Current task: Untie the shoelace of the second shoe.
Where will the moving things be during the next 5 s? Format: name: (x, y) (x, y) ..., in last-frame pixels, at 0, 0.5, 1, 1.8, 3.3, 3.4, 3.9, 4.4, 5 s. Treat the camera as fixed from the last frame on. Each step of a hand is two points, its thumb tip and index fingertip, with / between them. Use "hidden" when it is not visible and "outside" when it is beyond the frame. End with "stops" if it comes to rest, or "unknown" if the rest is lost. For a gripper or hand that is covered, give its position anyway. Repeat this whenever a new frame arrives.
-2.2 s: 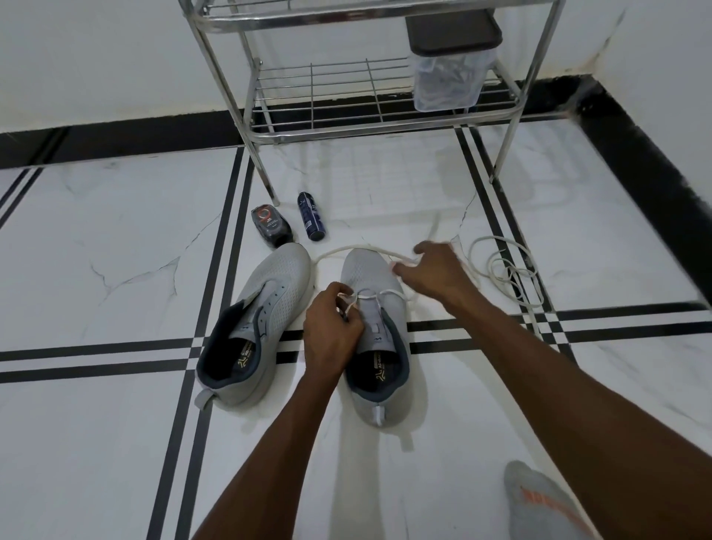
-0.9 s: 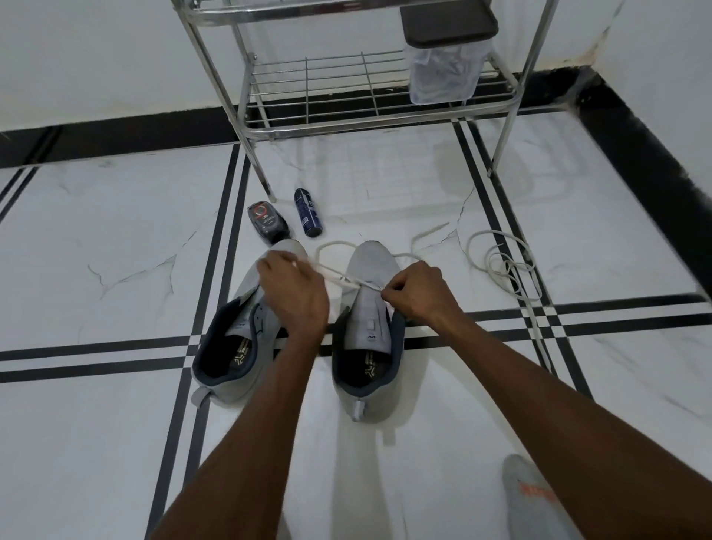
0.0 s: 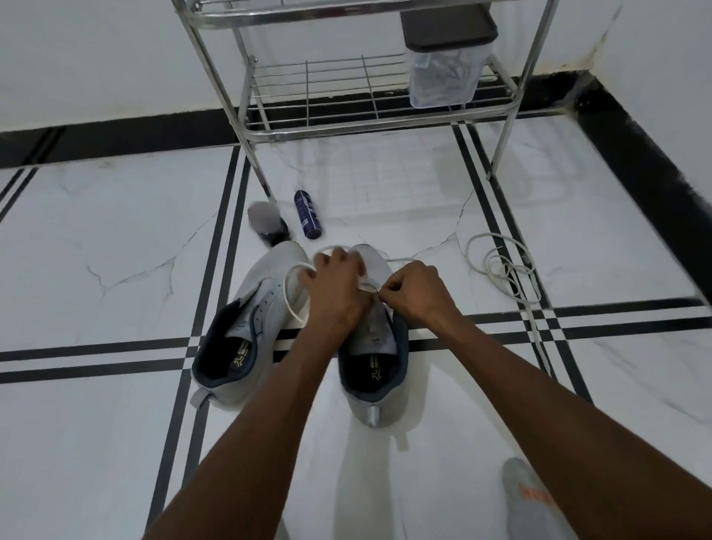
off-white shoelace: (306, 273) (331, 266) (309, 280) (332, 273) (347, 281) (347, 282) (345, 290) (468, 218) (401, 221)
left hand: (368, 286)/(359, 271) (301, 254)/(279, 247) (353, 281)/(351, 273) (357, 308)/(356, 306) (349, 311)/(352, 323) (348, 310)/(350, 325) (348, 310)/(355, 307) (344, 315)/(351, 312) (405, 278)/(368, 232)
right hand: (384, 293)/(385, 303) (390, 296)/(391, 305) (389, 294)/(395, 308) (365, 296)/(359, 297) (357, 298)/(362, 303) (354, 304)/(360, 304) (364, 301)/(361, 304) (498, 211)/(487, 215) (405, 217)/(401, 224)

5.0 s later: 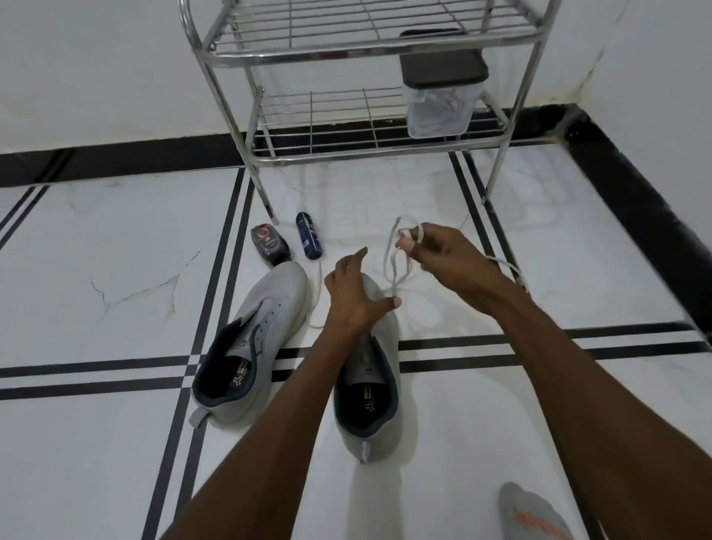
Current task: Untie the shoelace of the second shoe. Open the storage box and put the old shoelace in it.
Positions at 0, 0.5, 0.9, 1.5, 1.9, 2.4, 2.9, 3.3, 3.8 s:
grey sneaker: (368, 367) (368, 367) (368, 367) (368, 367) (368, 367) (350, 351) (335, 357) stops
off-white shoelace: (398, 245) (481, 225) (449, 259) (508, 306) (487, 310) stops
left hand: (402, 299)/(367, 254) (380, 277)/(389, 286) (417, 204)/(428, 205) (476, 307)/(491, 299) (435, 291)/(429, 271) (341, 317)/(322, 299) (371, 213)/(353, 202) (412, 83)/(393, 97) (406, 93)/(414, 94)
right hand: (402, 241)/(398, 248) (497, 169)/(486, 176) (454, 244)/(445, 253) (519, 292)/(515, 292) (461, 282)/(459, 293) (368, 329)/(373, 317) (409, 206)/(423, 207) (478, 66)/(497, 84) (487, 58)/(475, 90)

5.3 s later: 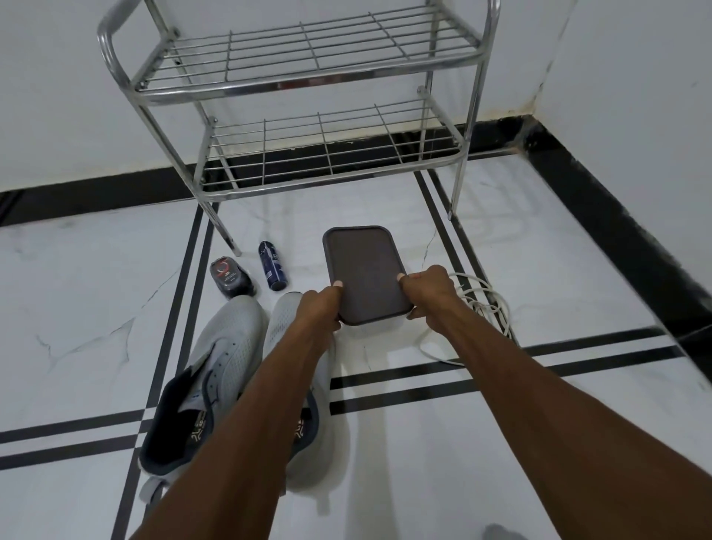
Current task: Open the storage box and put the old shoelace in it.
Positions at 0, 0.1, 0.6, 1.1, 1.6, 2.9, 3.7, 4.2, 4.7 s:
off-white shoelace: (462, 328) (462, 328) (462, 328) (462, 328) (462, 328) (462, 328) (455, 330) (449, 326) (396, 199)
off-white shoelace: (485, 304) (485, 304) (485, 304) (485, 304) (485, 304) (485, 304) (460, 302) (441, 311) (401, 183)
clear plastic storage box: (369, 306) (371, 310) (367, 275) stops
dark brown box lid: (366, 274) (367, 268) (358, 259) (309, 248) (261, 269) (280, 270) (291, 275) (299, 272) (282, 271)
white shoelace: hidden hidden hidden (362, 283) (349, 284) (362, 409) (363, 396) stops
white shoelace: hidden hidden hidden (365, 287) (349, 288) (364, 418) (362, 403) stops
left hand: (339, 280)/(331, 298) (336, 271)/(332, 289) (339, 271)/(333, 281) (293, 272)/(298, 275) (244, 295)/(254, 291) (263, 294)/(272, 292) (274, 296)/(279, 293) (283, 293)/(287, 291) (264, 292)/(272, 289)
right hand: (399, 276)/(405, 286) (397, 274)/(408, 284) (388, 256)/(401, 269) (390, 234)/(396, 248) (346, 300)/(349, 258) (348, 406)/(349, 392) (436, 369)/(458, 305) (464, 325)/(460, 316) (408, 179)/(414, 169)

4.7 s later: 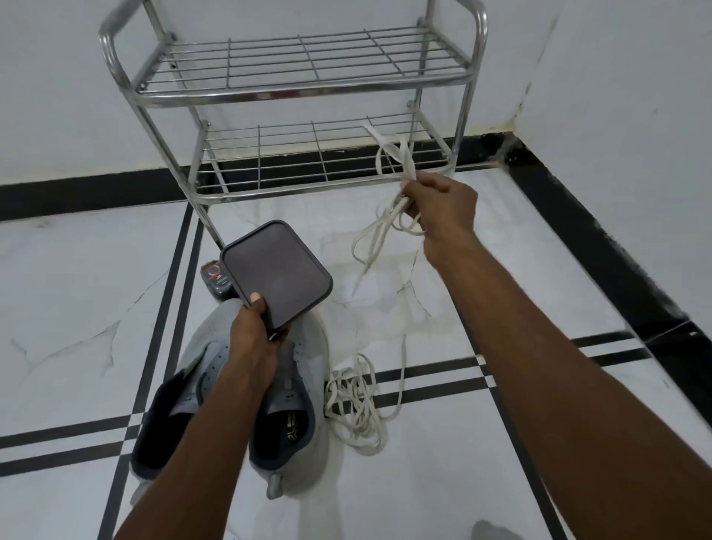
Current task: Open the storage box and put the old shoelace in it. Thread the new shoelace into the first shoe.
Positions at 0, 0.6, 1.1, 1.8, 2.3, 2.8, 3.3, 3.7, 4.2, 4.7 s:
off-white shoelace: (392, 206) (353, 295) hidden hidden hidden hidden hidden hidden hidden hidden
off-white shoelace: (396, 191) (356, 295) hidden hidden hidden hidden hidden hidden hidden hidden
clear plastic storage box: (362, 281) (362, 281) (362, 281) (359, 310) (385, 268) (389, 192) (390, 145) stops
dark brown box lid: (276, 274) (289, 271) (350, 264) (357, 271) (384, 242) (386, 141) (385, 101) stops
white shoelace: (356, 403) (356, 403) (356, 403) (356, 403) (356, 403) (356, 403) (356, 403) (356, 403) (356, 403) (378, 337)
left hand: (258, 295)/(266, 292) (267, 288)/(275, 287) (319, 276)/(309, 272) (330, 288)/(324, 288) (347, 272)/(345, 266) (353, 162)/(352, 150) (363, 115)/(358, 114) (361, 172)/(358, 168) (370, 354)/(365, 347) (393, 350)/(385, 341)
right hand: (402, 188)/(408, 178) (352, 279)/(351, 268) (381, 272)/(386, 264) (385, 281)/(391, 276) (430, 253)/(429, 248) (439, 139)/(431, 138) (435, 110)/(423, 114) (432, 150)/(434, 140) (391, 370)/(414, 356) (405, 265)/(400, 266)

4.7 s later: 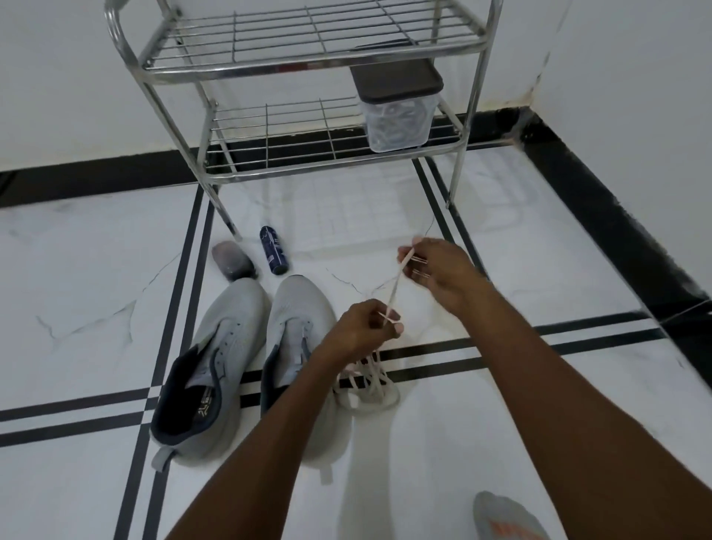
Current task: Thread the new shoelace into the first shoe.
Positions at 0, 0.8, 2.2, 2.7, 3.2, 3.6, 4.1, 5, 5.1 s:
grey sneaker: (295, 351) (295, 351) (295, 351) (294, 364) (303, 368) (323, 366) (327, 366) (334, 368) (334, 367)
white shoelace: (387, 315) (373, 283) (397, 280) (405, 269) (387, 277) (391, 277) stops
left hand: (402, 328)/(393, 319) (371, 281)/(364, 276) (382, 299)/(367, 290) (289, 330)/(276, 322) (298, 329)/(302, 324) (301, 330)/(310, 323) (306, 329)/(313, 318) (317, 328)/(318, 318) (313, 325)/(319, 324)
right hand: (414, 243)/(409, 244) (379, 227)/(382, 227) (424, 252)/(428, 239) (328, 291)/(321, 286) (321, 321)/(320, 321) (324, 320)/(323, 323) (329, 321)/(330, 328) (332, 327)/(330, 335) (333, 326)/(328, 334)

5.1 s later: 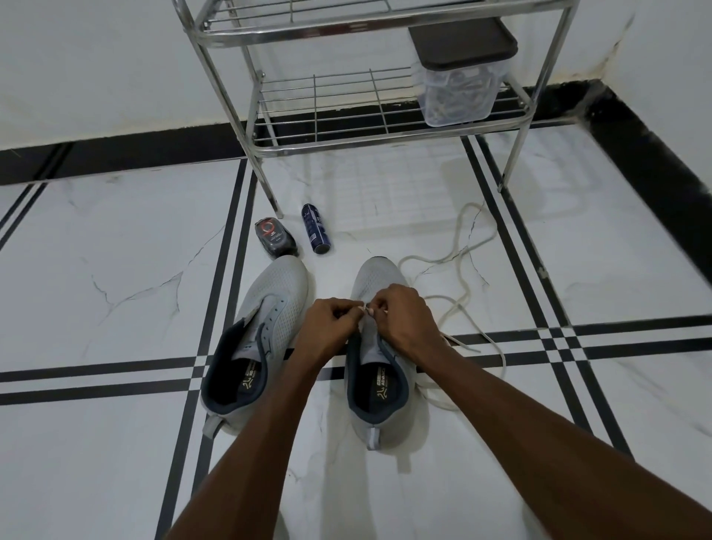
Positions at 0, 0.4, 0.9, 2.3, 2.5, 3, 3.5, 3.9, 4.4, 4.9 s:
white shoelace: (443, 261) (441, 261) (359, 299) (325, 297) (366, 306) (385, 265) (372, 267) (345, 274) (327, 265) (346, 275)
left hand: (358, 307)/(363, 307) (357, 299)/(357, 307) (245, 263)/(238, 251) (299, 292)/(288, 267) (330, 279)/(336, 256) (362, 284)/(351, 267) (382, 283)/(374, 251) (306, 289)/(287, 260) (295, 268)/(299, 277) (345, 273)/(342, 282)
right hand: (377, 309)/(372, 317) (367, 309)/(367, 313) (372, 307)/(374, 312) (376, 310)/(382, 296) (401, 262)/(411, 274) (401, 260)/(408, 264) (390, 258)/(398, 265) (399, 265)/(405, 270) (401, 271)/(406, 275) (374, 290)/(373, 296)

